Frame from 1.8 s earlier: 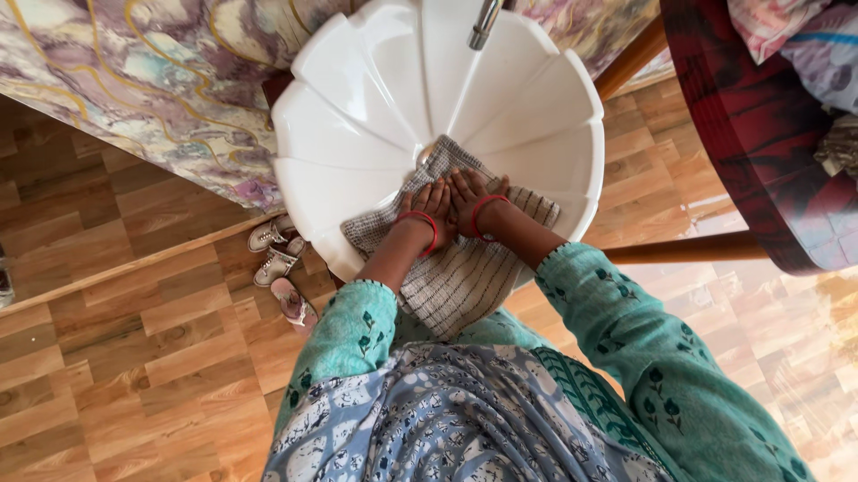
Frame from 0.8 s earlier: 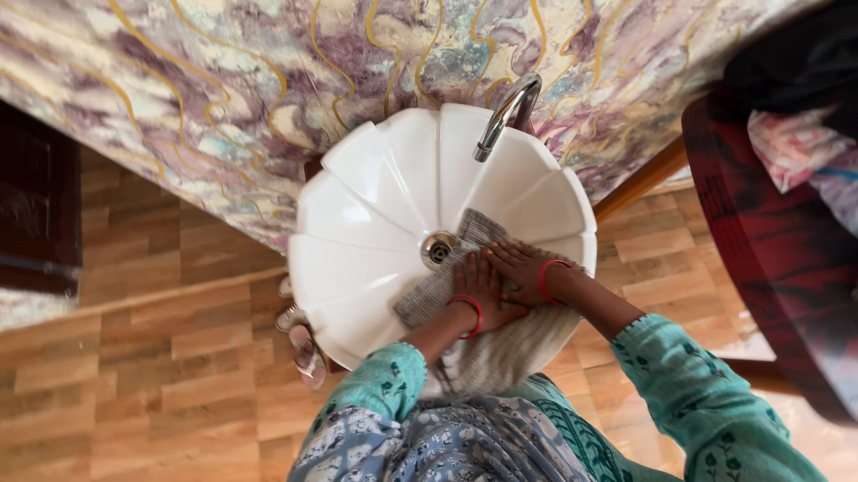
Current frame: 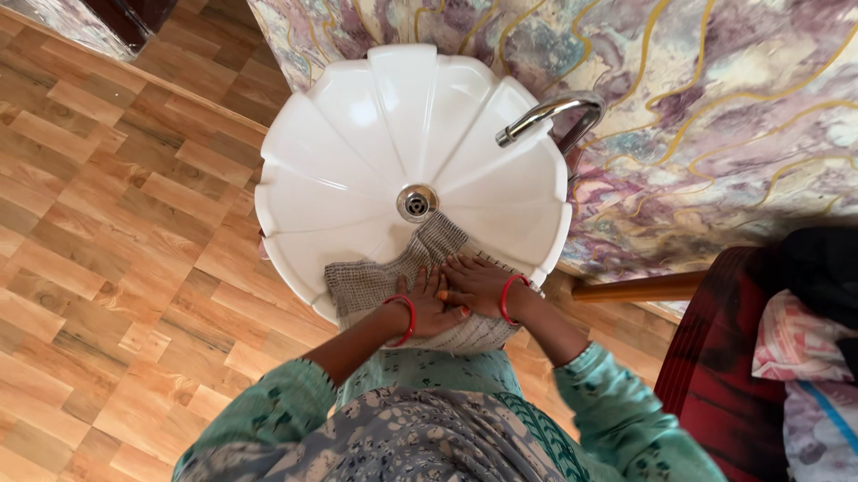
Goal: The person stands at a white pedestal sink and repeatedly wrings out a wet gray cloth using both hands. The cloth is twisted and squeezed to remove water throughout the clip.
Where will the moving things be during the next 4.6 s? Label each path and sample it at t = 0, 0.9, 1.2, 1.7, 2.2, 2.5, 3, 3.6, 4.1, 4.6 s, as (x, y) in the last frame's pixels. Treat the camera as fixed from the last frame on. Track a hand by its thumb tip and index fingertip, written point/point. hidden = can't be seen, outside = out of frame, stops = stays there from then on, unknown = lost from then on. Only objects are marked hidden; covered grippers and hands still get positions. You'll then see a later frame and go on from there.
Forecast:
gray checked cloth: (426, 288) (386, 290) (330, 263) (310, 179) (325, 155) (327, 147) (365, 154) (391, 108) (379, 128) (325, 156)
left hand: (466, 316)/(453, 287) (400, 336)/(402, 279) (329, 296)/(320, 221) (311, 189)/(294, 123) (322, 139)/(303, 129) (333, 155)/(311, 97) (367, 172)/(365, 122) (404, 104)/(389, 65) (384, 150)/(378, 97) (343, 176)/(313, 123)
right hand: (446, 299)/(444, 266) (395, 316)/(410, 268) (331, 281)/(350, 238) (310, 181)/(319, 139) (320, 136)/(316, 112) (316, 130)/(324, 88) (366, 151)/(377, 108) (403, 58)/(421, 57) (387, 117)/(409, 84) (331, 150)/(337, 115)

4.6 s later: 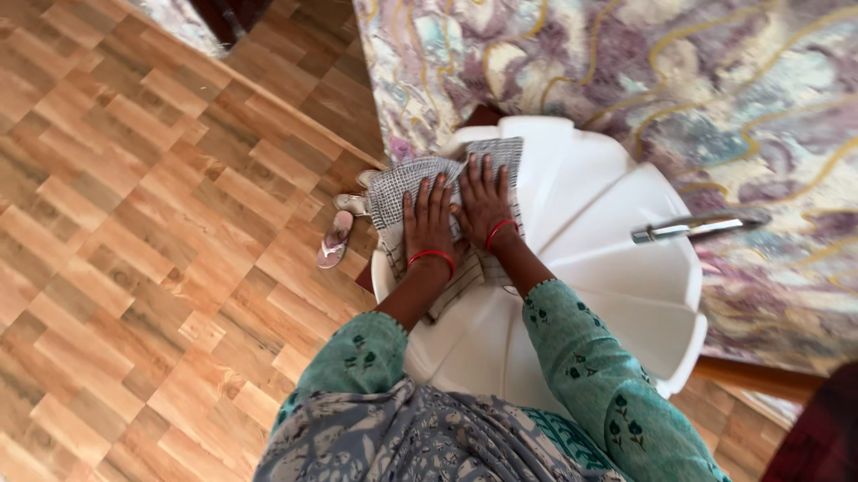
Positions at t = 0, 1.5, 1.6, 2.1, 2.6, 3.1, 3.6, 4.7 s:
gray checked cloth: (449, 217) (431, 228) (422, 230) (415, 233) (423, 220) (417, 241) (467, 356) (595, 377)
left hand: (468, 242)/(449, 185) (423, 253)/(382, 207) (413, 256)/(374, 227) (423, 242)/(387, 233) (427, 233)/(391, 205) (415, 271)/(381, 231) (487, 388)/(448, 360) (634, 423)/(595, 347)
right hand: (453, 209)/(464, 173) (420, 234)/(427, 195) (412, 241)/(412, 199) (382, 209)/(393, 201) (401, 185)/(392, 160) (420, 251)/(418, 213) (489, 373)/(481, 350) (604, 356)/(613, 355)

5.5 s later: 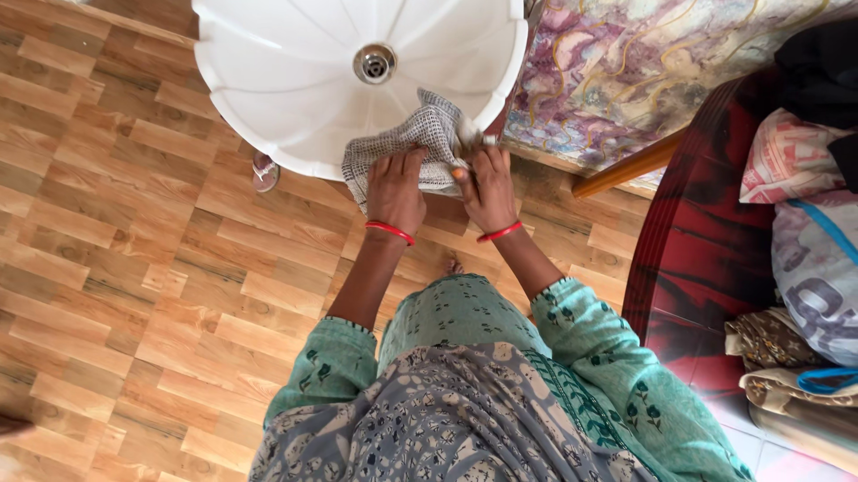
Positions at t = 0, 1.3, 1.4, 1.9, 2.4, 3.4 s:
gray checked cloth: (418, 150) (519, 86) (525, 65) (522, 54) (463, 177) (473, 179)
left hand: (412, 185)/(421, 154) (511, 200)/(483, 153) (514, 189)/(483, 150) (502, 155)/(474, 133) (484, 219)/(456, 186) (478, 198)/(447, 168)
right hand: (461, 171)/(469, 160) (483, 147)/(479, 109) (483, 126)/(477, 91) (479, 97)/(473, 64) (457, 183)/(447, 160) (447, 145)/(433, 119)

